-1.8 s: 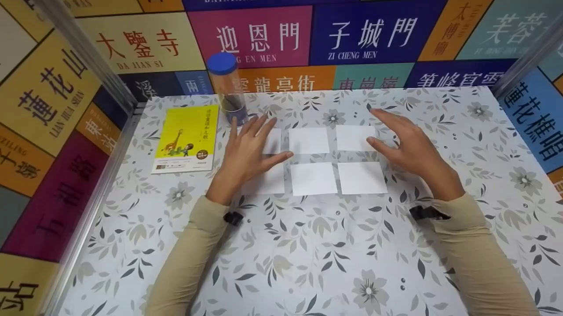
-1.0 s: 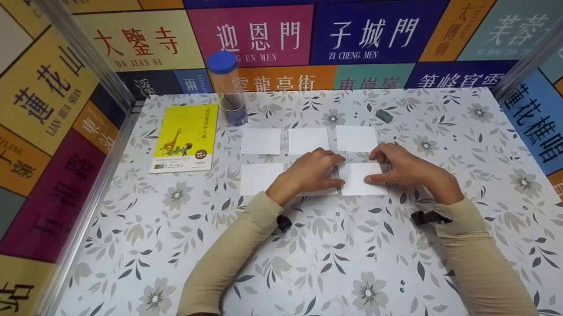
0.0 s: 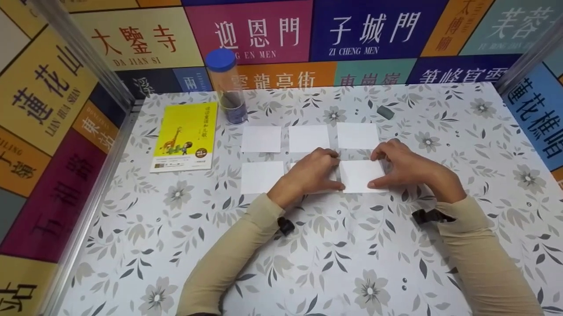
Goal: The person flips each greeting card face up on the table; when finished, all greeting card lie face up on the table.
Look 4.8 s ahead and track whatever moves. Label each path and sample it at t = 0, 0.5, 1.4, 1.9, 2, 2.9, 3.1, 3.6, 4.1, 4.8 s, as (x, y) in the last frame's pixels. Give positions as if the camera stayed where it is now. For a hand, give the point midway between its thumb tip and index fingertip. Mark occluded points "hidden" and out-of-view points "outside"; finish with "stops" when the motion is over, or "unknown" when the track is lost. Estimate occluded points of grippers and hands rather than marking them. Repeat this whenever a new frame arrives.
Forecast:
white card with red 桃李满天下 calligraphy: (363, 176) (364, 176) (370, 156) (353, 151) (354, 152) (363, 172) stops
left hand: (347, 173) (348, 172) (370, 158) (350, 143) (350, 145) (348, 170) (349, 173) (342, 166) (305, 165) (306, 170)
right hand: (377, 169) (377, 168) (372, 137) (374, 134) (375, 137) (380, 155) (378, 154) (377, 154) (339, 159) (328, 168)

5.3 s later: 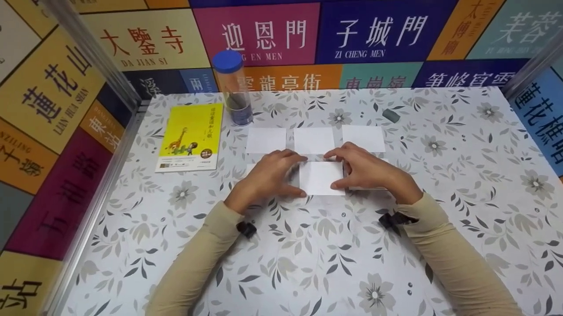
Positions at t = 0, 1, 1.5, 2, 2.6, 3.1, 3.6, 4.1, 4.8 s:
white card with pink carnations: (321, 178) (322, 176) (322, 172) (318, 173) (315, 163) (315, 174) stops
left hand: (311, 173) (318, 160) (319, 156) (307, 151) (306, 152) (304, 163) (303, 165) (302, 164) (274, 160)
right hand: (333, 169) (329, 154) (332, 149) (325, 146) (335, 151) (335, 164) (335, 167) (336, 167) (288, 168)

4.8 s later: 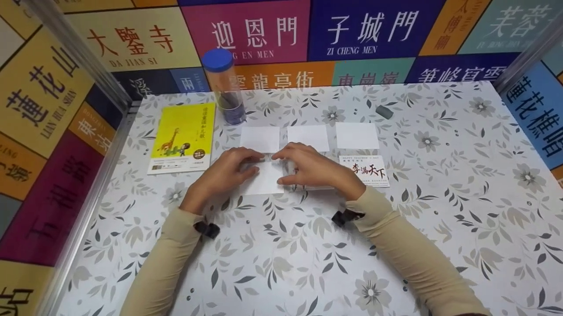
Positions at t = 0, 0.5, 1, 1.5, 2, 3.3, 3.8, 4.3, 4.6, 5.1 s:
white card with red 老师您辛苦了 calligraphy: (262, 177) (261, 177) (257, 171) (258, 157) (254, 167) (256, 177) stops
left hand: (267, 160) (258, 169) (258, 150) (260, 134) (257, 152) (261, 157) (292, 158) (334, 143) (348, 133) (350, 137)
right hand: (282, 167) (275, 172) (265, 162) (258, 146) (272, 154) (274, 168) (318, 142) (374, 135) (377, 137) (378, 139)

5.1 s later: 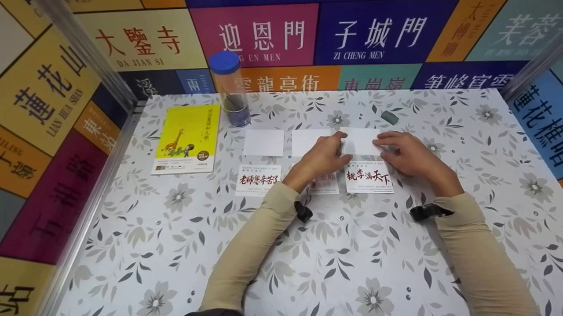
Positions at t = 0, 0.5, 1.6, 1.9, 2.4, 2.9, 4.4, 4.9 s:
white card with plum blossoms: (362, 141) (363, 141) (369, 125) (369, 135) (368, 138) stops
left hand: (355, 142) (357, 136) (356, 133) (359, 147) (354, 162) (356, 161) (297, 142) (302, 143)
right hand: (383, 145) (377, 146) (390, 119) (389, 130) (386, 140) (383, 146) (331, 145) (331, 145)

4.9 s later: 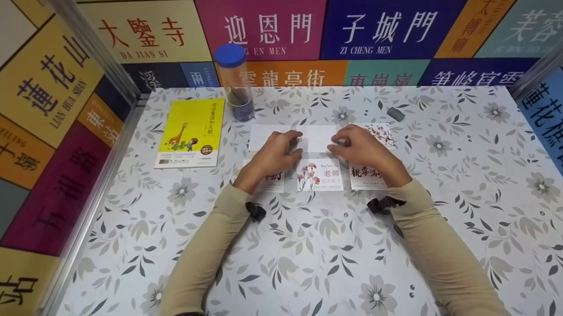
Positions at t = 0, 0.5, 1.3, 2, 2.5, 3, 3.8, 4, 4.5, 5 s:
white card with red 师恩难忘 calligraphy: (318, 139) (318, 135) (326, 115) (318, 137) stops
left hand: (307, 138) (312, 127) (312, 125) (312, 141) (315, 148) (315, 148) (284, 137) (271, 137) (263, 139) (265, 137)
right hand: (336, 141) (332, 142) (342, 106) (338, 132) (334, 145) (335, 143) (300, 141) (290, 144) (290, 149) (290, 150)

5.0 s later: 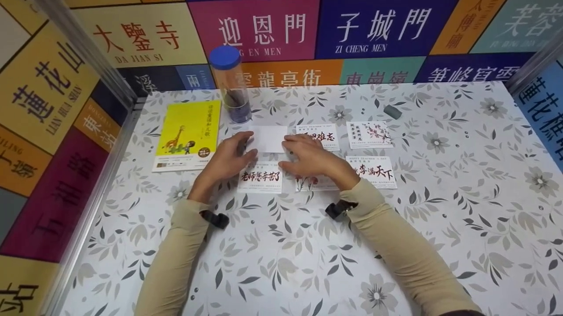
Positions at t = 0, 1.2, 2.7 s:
left hand: (262, 138) (273, 128) (260, 145)
right hand: (287, 150) (277, 129) (283, 153)

